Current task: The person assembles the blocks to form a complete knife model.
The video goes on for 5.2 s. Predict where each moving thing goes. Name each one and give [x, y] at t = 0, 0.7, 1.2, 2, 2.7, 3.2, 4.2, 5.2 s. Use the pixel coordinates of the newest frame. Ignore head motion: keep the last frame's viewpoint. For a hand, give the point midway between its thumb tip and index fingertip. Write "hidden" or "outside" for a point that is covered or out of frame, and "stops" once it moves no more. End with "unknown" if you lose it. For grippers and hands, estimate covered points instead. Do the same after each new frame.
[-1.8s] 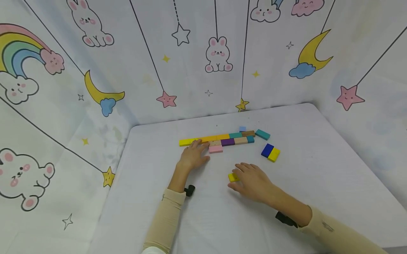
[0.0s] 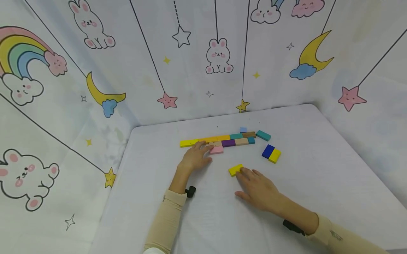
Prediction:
yellow rectangular block: [237, 170] [234, 164] [233, 159] [232, 154] [230, 150] stops
right hand: [238, 186] [235, 178] [232, 172] [231, 167] [229, 162] [228, 161] [228, 160] [257, 158]

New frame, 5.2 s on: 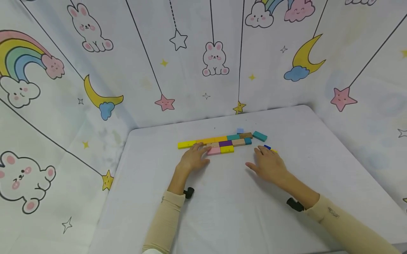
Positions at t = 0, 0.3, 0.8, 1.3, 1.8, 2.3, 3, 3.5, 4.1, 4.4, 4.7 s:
dark blue rectangular block: [266, 149] [266, 149] [264, 151] [263, 153] [259, 153] [255, 154] [246, 151] [244, 149] [241, 147] stops
right hand: [253, 158] [260, 158] [264, 161] [263, 163] [259, 165] [256, 166] [246, 162] [243, 159] [239, 158] stops

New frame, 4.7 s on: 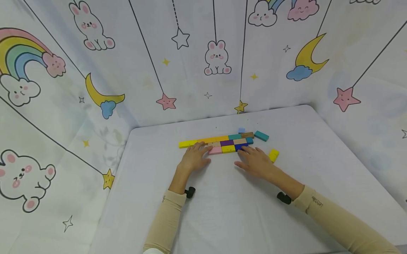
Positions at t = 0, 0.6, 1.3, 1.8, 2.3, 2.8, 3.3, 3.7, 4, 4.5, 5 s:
yellow rectangular block: [273, 155] [273, 155] [273, 155] [274, 157] [273, 158] [267, 159] [261, 161] [257, 162] [253, 163] [247, 164] [241, 164]
right hand: [238, 159] [242, 157] [264, 159] [272, 166] [275, 169] [272, 170] [265, 171] [261, 172] [256, 173] [251, 174] [244, 173]

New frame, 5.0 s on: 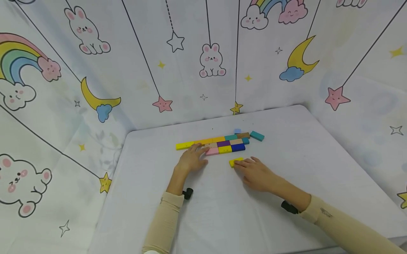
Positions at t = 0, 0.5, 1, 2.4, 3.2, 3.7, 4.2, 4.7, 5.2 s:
yellow rectangular block: [237, 162] [232, 162] [227, 161] [216, 157] stops
right hand: [240, 173] [235, 172] [229, 171] [216, 168] [213, 166] [213, 166] [221, 157] [236, 142] [250, 135]

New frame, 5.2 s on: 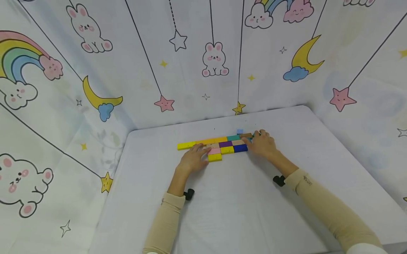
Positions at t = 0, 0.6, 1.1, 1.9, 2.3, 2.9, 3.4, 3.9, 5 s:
teal rectangular block: [258, 135] [258, 136] [258, 136] [260, 140] [261, 143] [260, 146] [259, 150] [256, 152] [245, 158]
right hand: [252, 136] [254, 139] [255, 142] [257, 145] [257, 149] [257, 154] [257, 158] [254, 162] [245, 168]

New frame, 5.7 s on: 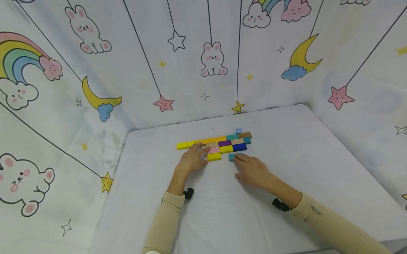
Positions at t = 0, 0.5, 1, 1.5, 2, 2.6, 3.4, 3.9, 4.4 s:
teal rectangular block: [235, 157] [231, 157] [228, 156] stops
small light blue block: [239, 131] [239, 131] [239, 131] [239, 131] [239, 131] [239, 131] [238, 130] [242, 129] [249, 128]
right hand: [236, 168] [232, 168] [230, 167] [228, 167] [228, 166] [233, 143] [237, 135] [241, 133] [246, 132]

